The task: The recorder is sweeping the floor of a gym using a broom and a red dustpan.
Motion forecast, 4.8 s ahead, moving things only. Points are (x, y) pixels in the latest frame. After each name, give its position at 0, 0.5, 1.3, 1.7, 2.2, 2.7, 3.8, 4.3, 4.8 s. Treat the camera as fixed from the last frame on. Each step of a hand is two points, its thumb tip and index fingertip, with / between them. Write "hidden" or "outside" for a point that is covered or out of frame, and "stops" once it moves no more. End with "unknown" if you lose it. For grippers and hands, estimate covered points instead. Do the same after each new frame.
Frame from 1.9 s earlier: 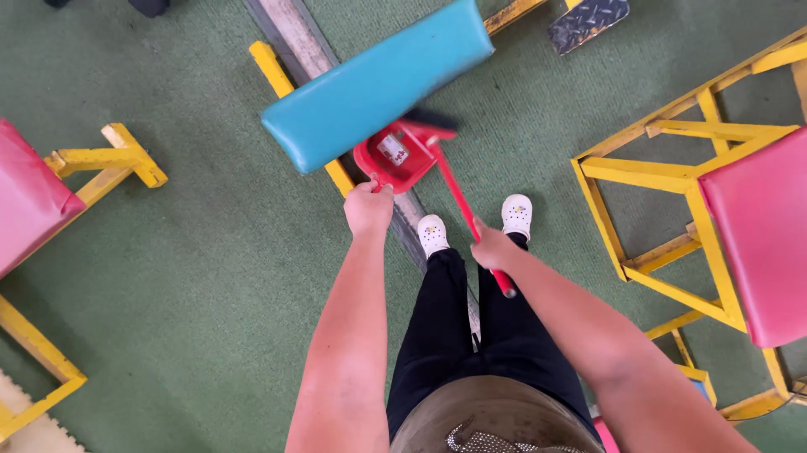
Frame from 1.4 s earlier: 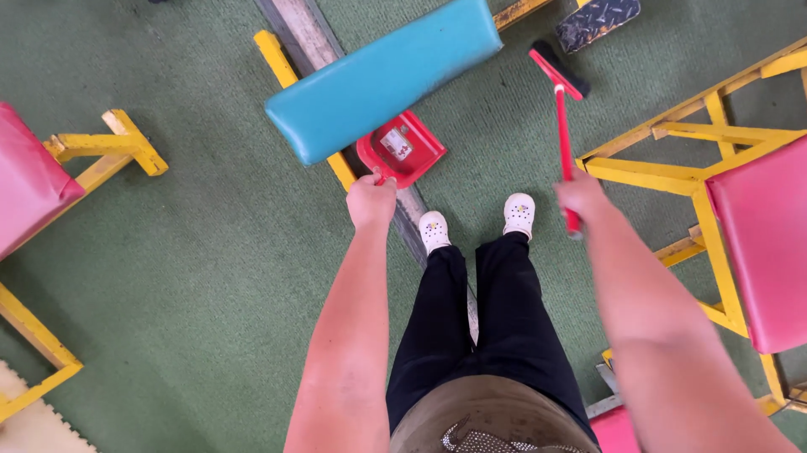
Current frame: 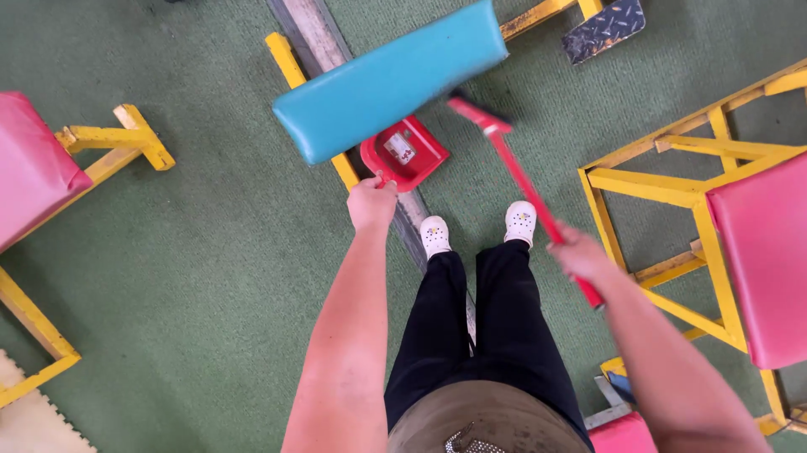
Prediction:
red long-handled dustpan: (403, 154) (404, 158) (404, 163) (418, 162) (444, 152) (442, 147) (426, 234) (420, 247) (431, 264)
red broom with black bristles: (520, 176) (461, 181) (458, 190) (560, 171) (517, 162) (596, 104) (463, 169) (462, 158) (515, 234)
left hand: (393, 183)/(383, 182) (390, 183)/(383, 181) (398, 193)/(385, 190) (390, 207)/(379, 202) (444, 196)/(431, 192) (437, 188)/(423, 187) (455, 283)/(452, 279) (460, 270)/(453, 270) (458, 300)/(453, 295)
right hand: (548, 248)/(555, 221) (481, 239)/(481, 212) (480, 241)/(482, 211) (589, 239)/(594, 207) (536, 224)/(537, 198) (607, 161)/(603, 146) (520, 193)/(498, 170) (518, 188)/(497, 160) (604, 253)/(574, 221)

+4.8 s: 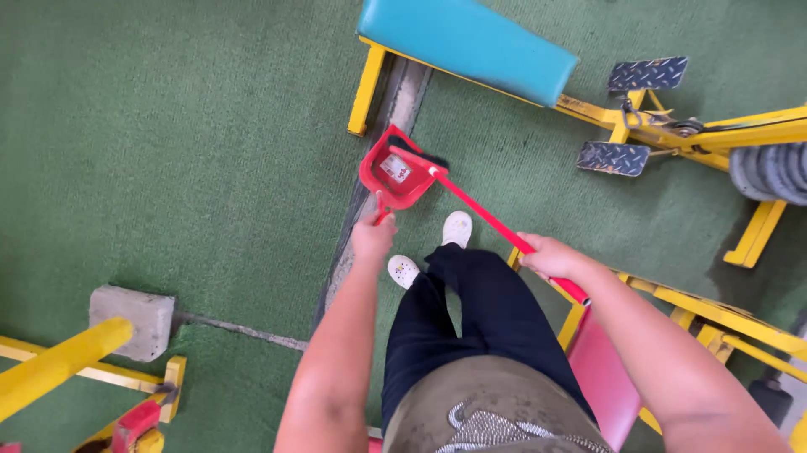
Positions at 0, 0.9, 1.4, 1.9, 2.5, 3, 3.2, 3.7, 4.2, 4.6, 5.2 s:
red long-handled dustpan: (396, 172) (413, 224) (397, 235) (398, 245) (397, 247) (399, 255) (394, 256) (395, 268) (379, 339) (373, 363) (370, 375)
red broom with black bristles: (473, 205) (498, 100) (457, 214) (485, 124) (474, 132) (449, 211) (479, 138) (461, 231) (490, 151) (436, 264) (451, 208)
left hand: (390, 215)/(388, 213) (429, 267)/(421, 268) (423, 270)/(414, 272) (432, 269)/(422, 272) (436, 271)/(425, 274) (434, 273)/(424, 275) (432, 272)/(422, 274) (433, 289)/(422, 289) (410, 384)/(402, 378) (400, 378)/(392, 378) (396, 381)/(389, 380)
right hand: (520, 262)/(517, 232) (547, 124)/(546, 128) (515, 228)/(494, 214) (526, 151)/(518, 141) (538, 150)/(524, 130) (530, 216)/(504, 195) (560, 155)/(537, 131) (527, 238)/(501, 218) (583, 136)/(570, 122) (497, 281)/(496, 273) (512, 218)/(519, 216)

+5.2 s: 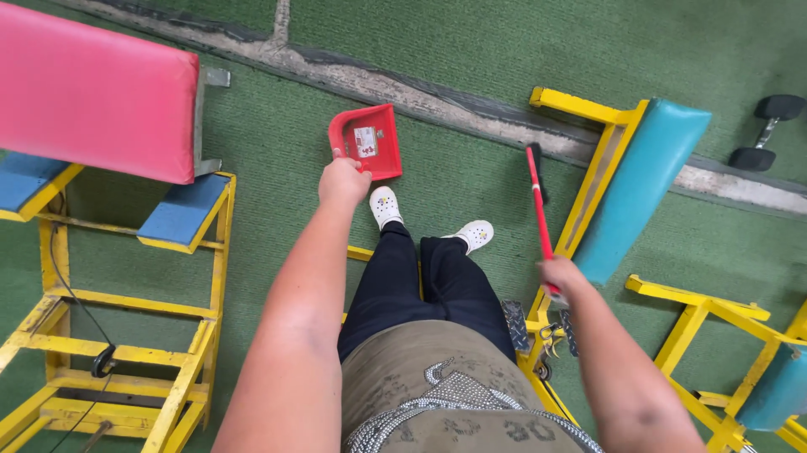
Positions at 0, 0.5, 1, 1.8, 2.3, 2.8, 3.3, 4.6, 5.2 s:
red long-handled dustpan: (366, 143) (365, 138) (359, 136) (310, 148) (281, 169) (251, 192) (286, 204) (363, 228) (359, 238)
red broom with black bristles: (540, 211) (469, 192) (408, 183) (388, 173) (363, 147) (228, 109) (189, 101) (310, 118) (224, 200)
left hand: (367, 175)/(357, 167) (369, 169)/(359, 161) (368, 168)/(358, 161) (297, 188)/(291, 185) (264, 239)/(263, 234) (280, 259)/(283, 258) (352, 250)/(357, 250) (403, 212)/(405, 218) (416, 235)/(417, 235)
right hand: (540, 267)/(540, 272) (517, 271)/(519, 247) (431, 246)/(428, 234) (421, 239)/(415, 214) (455, 197)/(445, 167) (315, 82)/(291, 76) (233, 44)/(217, 50) (354, 58)/(344, 61) (213, 116)/(208, 126)

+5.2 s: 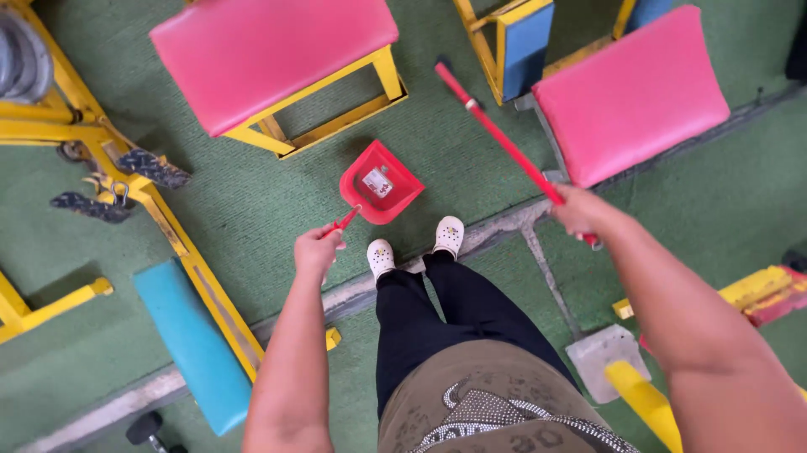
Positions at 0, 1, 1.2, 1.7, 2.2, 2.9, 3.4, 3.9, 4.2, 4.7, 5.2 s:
red long-handled dustpan: (380, 185) (354, 213) (335, 227) (303, 252) (258, 290) (246, 294) (246, 295) (210, 269) (214, 253) (210, 250) (200, 255)
red broom with black bristles: (504, 141) (519, 132) (466, 154) (395, 242) (427, 219) (419, 215) (309, 298) (437, 187) (350, 213) (390, 178) (288, 240)
left hand: (340, 230)/(338, 226) (314, 265)/(311, 262) (315, 270)/(313, 269) (286, 302)/(284, 298) (268, 318)/(265, 311) (266, 315)/(263, 310) (264, 315)/(261, 309) (224, 291)/(219, 287) (238, 275)/(235, 272) (226, 274)/(222, 271) (230, 283)/(227, 279)
right hand: (548, 211)/(547, 193) (573, 184)/(570, 172) (498, 215)/(501, 201) (481, 289)/(485, 274) (461, 262)/(469, 265) (478, 269)/(483, 255) (367, 341)/(365, 318) (480, 233)/(485, 233) (389, 269)/(391, 261) (458, 212)/(460, 201) (328, 286)/(330, 272)

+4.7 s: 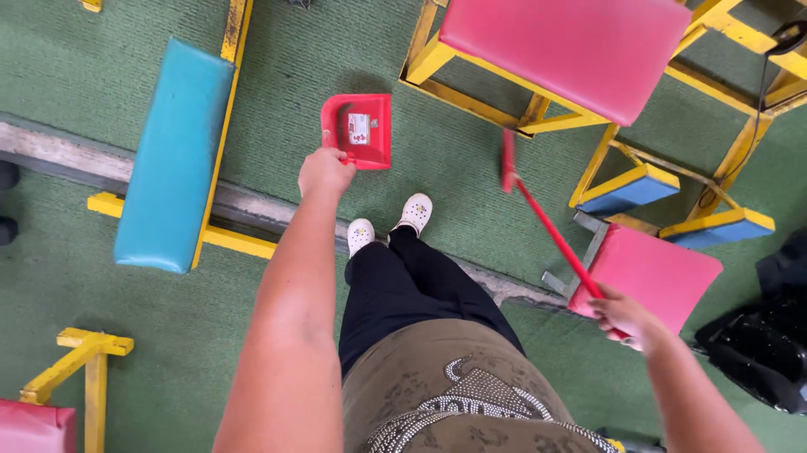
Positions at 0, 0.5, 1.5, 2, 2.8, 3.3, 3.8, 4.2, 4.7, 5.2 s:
red long-handled dustpan: (357, 131) (342, 125) (278, 105) (279, 92) (285, 174) (277, 187) (271, 193) (263, 212) (261, 217) (256, 220)
red broom with black bristles: (546, 223) (421, 185) outside (356, 96) (358, 125) (379, 43) (343, 165) (385, 32) (333, 198) (284, 76)
left hand: (351, 164)/(344, 156) (347, 175)/(340, 165) (272, 152)/(267, 153) (289, 137)/(283, 142) (310, 219)/(302, 220) (306, 218)/(301, 217) (295, 230)/(289, 228) (285, 258)/(285, 257) (288, 248)/(283, 249) (285, 248)/(281, 250)
right hand: (589, 300)/(585, 288) (426, 253)/(427, 241) outside (436, 133)/(422, 112) (423, 171)/(416, 150) (473, 70)/(460, 60) (425, 168)/(411, 155) (463, 62)/(458, 47) (405, 210)/(388, 186) (352, 96)/(333, 66)

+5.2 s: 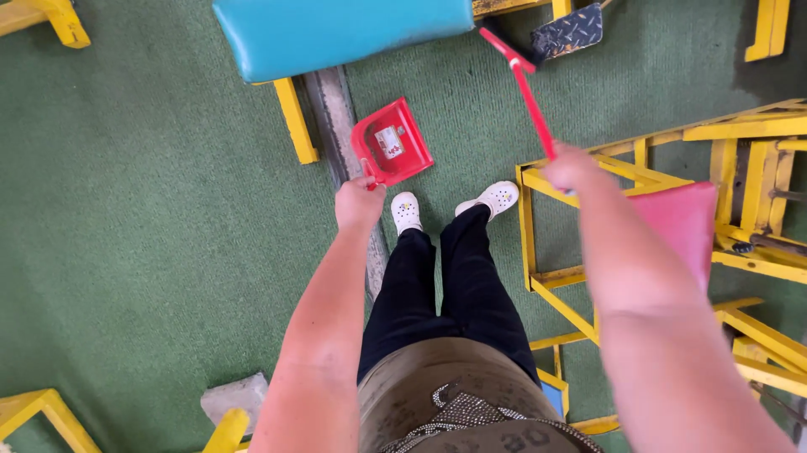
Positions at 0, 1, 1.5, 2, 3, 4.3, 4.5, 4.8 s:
red long-handled dustpan: (391, 145) (387, 147) (398, 166) (425, 217) (395, 274) (214, 272) (199, 251) (179, 238)
red broom with black bristles: (530, 103) (448, 187) (563, 153) (694, 132) (542, 158) (188, 139) (139, 71) (171, 103)
left hand: (383, 187)/(373, 181) (389, 189)/(382, 181) (377, 218)/(371, 213) (418, 274)/(410, 270) (404, 314)/(394, 310) (245, 310)/(248, 307) (229, 280)/(232, 280) (217, 268)/(220, 272)
right hand: (550, 171)/(557, 139) (472, 259)/(470, 239) (678, 230)/(673, 216) (771, 155)/(761, 151) (610, 210)/(611, 190) (286, 136)/(268, 100) (215, 54)/(200, 23) (250, 117)/(247, 106)

